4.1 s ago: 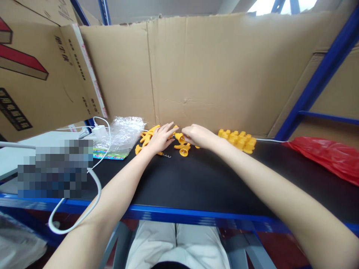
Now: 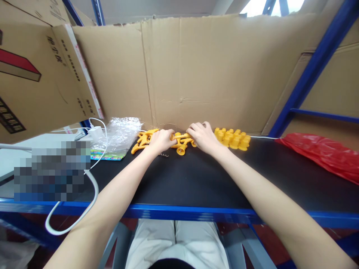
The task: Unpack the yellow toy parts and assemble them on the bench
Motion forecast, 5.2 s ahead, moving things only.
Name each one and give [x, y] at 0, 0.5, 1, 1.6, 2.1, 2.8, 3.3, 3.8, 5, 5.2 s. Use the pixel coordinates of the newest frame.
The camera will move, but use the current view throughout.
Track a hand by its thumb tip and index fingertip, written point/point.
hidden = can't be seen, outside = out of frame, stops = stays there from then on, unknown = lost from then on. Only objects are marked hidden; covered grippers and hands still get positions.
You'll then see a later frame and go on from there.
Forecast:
yellow T-handle corkscrew: [173, 136] [173, 136] [168, 135] [155, 126] [158, 130] hidden hidden hidden hidden hidden
yellow bell-shaped sleeve: [188, 135] [188, 135] [201, 131] [216, 138] stops
yellow T-handle corkscrew: hidden hidden hidden hidden hidden hidden [188, 140] [179, 135] stops
yellow bell-shaped sleeve: [182, 149] [182, 149] [182, 149] [182, 149] [182, 149] [185, 152] [194, 146] [190, 137] stops
left hand: [174, 139]/[174, 134] [173, 140]/[173, 134] [166, 137]/[166, 132] [156, 134]/[159, 127] [154, 136]/[159, 131] [159, 140]/[163, 135] [163, 140]/[167, 138] [176, 137]/[176, 124] [177, 140]/[175, 135] [177, 141]/[174, 136]
right hand: [193, 134]/[189, 134] [190, 137]/[188, 134] [201, 132]/[202, 130] [215, 138]/[218, 137] [216, 137]/[217, 135] [182, 149]/[183, 151] [194, 148]/[194, 146] [191, 138]/[190, 136] stops

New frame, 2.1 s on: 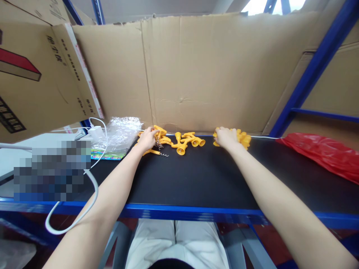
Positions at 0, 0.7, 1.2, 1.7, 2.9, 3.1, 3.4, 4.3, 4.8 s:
yellow T-handle corkscrew: hidden hidden [188, 140] [179, 134] [178, 136] [177, 136] [176, 138] [155, 128] [156, 128]
yellow bell-shaped sleeve: [182, 149] [185, 152] [194, 146] [190, 137] [189, 136] [189, 136] [188, 138] [223, 143] [223, 145]
left hand: [154, 136]/[159, 131] [159, 140]/[163, 135] [163, 140]/[167, 138] [176, 137]/[176, 124] [177, 140]/[175, 135] [177, 140]/[174, 136] [175, 141]/[173, 135] [157, 133]/[159, 129] [156, 134]/[160, 128]
right hand: [216, 137]/[217, 135] [182, 149]/[183, 151] [194, 148]/[194, 146] [191, 138]/[190, 136] [190, 137]/[188, 135] [191, 136]/[189, 135] [190, 139]/[186, 136] [222, 141]/[221, 137] [219, 136]/[220, 135]

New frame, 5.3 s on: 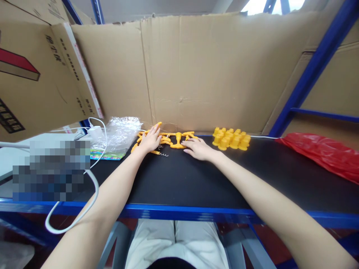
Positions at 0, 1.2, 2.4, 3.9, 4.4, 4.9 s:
yellow T-handle corkscrew: [178, 146] [177, 155] [176, 137] stops
yellow bell-shaped sleeve: [178, 137] [187, 153] [187, 136] stops
left hand: [161, 136]/[162, 129] [166, 135]/[168, 134] [176, 141]/[176, 132] stops
right hand: [185, 150]/[181, 145] [182, 155]/[181, 149] [190, 137]/[188, 137] [189, 139]/[187, 136] [189, 137]/[188, 135] [192, 136]/[189, 136]

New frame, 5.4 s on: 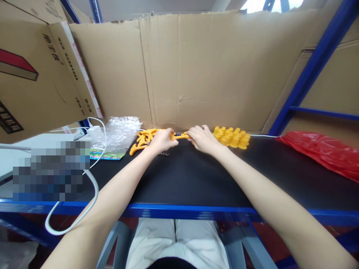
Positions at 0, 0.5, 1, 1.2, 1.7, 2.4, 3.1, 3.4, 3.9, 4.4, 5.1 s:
yellow T-handle corkscrew: [174, 137] [167, 133] [159, 131] [158, 132] [155, 128] hidden hidden hidden hidden hidden hidden
yellow bell-shaped sleeve: [188, 136] [231, 141] [231, 145] stops
yellow T-handle corkscrew: hidden [190, 133] [190, 133] [190, 133] [190, 133] [191, 135] [177, 137] [174, 134] [170, 130] stops
yellow bell-shaped sleeve: hidden [200, 140] [200, 140] [200, 140] hidden hidden [187, 138] [185, 135] stops
left hand: [175, 142]/[174, 134] [167, 136]/[166, 132] [160, 135]/[158, 132] [159, 135]/[157, 131] [154, 133]/[158, 128] [162, 141]/[168, 136] [176, 142]/[178, 132] [176, 139]/[176, 131] [173, 134]/[174, 128] [175, 136]/[175, 129] [174, 137]/[175, 130]
right hand: [191, 139]/[188, 136] [228, 135]/[227, 132] [231, 140]/[231, 136] [231, 136]/[231, 135] [197, 142]/[194, 136] [194, 145]/[195, 141] [191, 140]/[187, 136] [191, 137]/[184, 131] [188, 136]/[186, 128] [187, 137]/[187, 132] [190, 136]/[186, 133]

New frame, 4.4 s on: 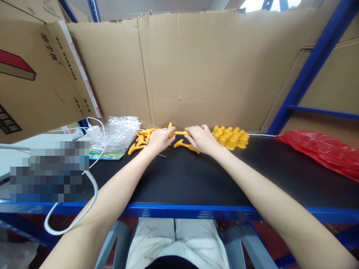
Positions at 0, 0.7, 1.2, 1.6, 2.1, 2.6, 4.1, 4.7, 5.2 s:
yellow T-handle corkscrew: [171, 131] [170, 131] [170, 133] [170, 133] [157, 126] [157, 127] hidden hidden hidden
yellow bell-shaped sleeve: [187, 133] [187, 134] [187, 135] [192, 133] [238, 143] [244, 146] stops
yellow T-handle corkscrew: [179, 143] [179, 143] [179, 143] [179, 143] [179, 143] [179, 143] [180, 134] [174, 130] [173, 131]
yellow bell-shaped sleeve: [194, 149] [194, 149] [194, 149] [194, 149] [194, 149] [194, 149] [196, 135] [191, 133] [192, 134]
left hand: [174, 136]/[175, 129] [174, 136]/[174, 129] [174, 137]/[174, 130] [173, 136]/[173, 130] [156, 135]/[161, 128] [156, 136]/[161, 127] [173, 135]/[174, 124] [175, 135]/[177, 129] [174, 136]/[176, 130]
right hand: [187, 137]/[186, 132] [189, 136]/[185, 132] [188, 137]/[185, 134] [196, 134]/[191, 133] [225, 139]/[227, 136] [242, 140]/[243, 139] [195, 137]/[195, 135] [191, 135]/[189, 132] [191, 136]/[191, 133]

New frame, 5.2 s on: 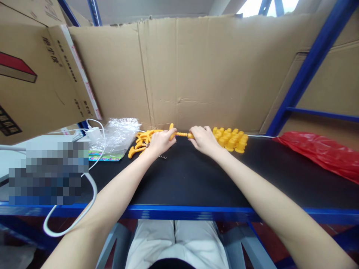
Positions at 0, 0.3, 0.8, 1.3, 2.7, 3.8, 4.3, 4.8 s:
yellow T-handle corkscrew: [173, 132] [165, 130] [154, 128] [152, 124] [158, 128] hidden hidden hidden
yellow bell-shaped sleeve: [191, 135] [204, 131] [220, 148] [227, 149] stops
left hand: [174, 137]/[175, 131] [165, 134]/[165, 129] [156, 132]/[156, 127] [152, 131]/[156, 126] [154, 136]/[161, 131] [159, 133]/[161, 130] [170, 136]/[174, 133] [170, 129]/[174, 127]
right hand: [190, 137]/[190, 135] [202, 132]/[203, 128] [212, 145]/[219, 138] [221, 139]/[221, 138] [220, 127]/[222, 129] [223, 138]/[224, 136] [222, 137]/[223, 137] [222, 142]/[222, 138]

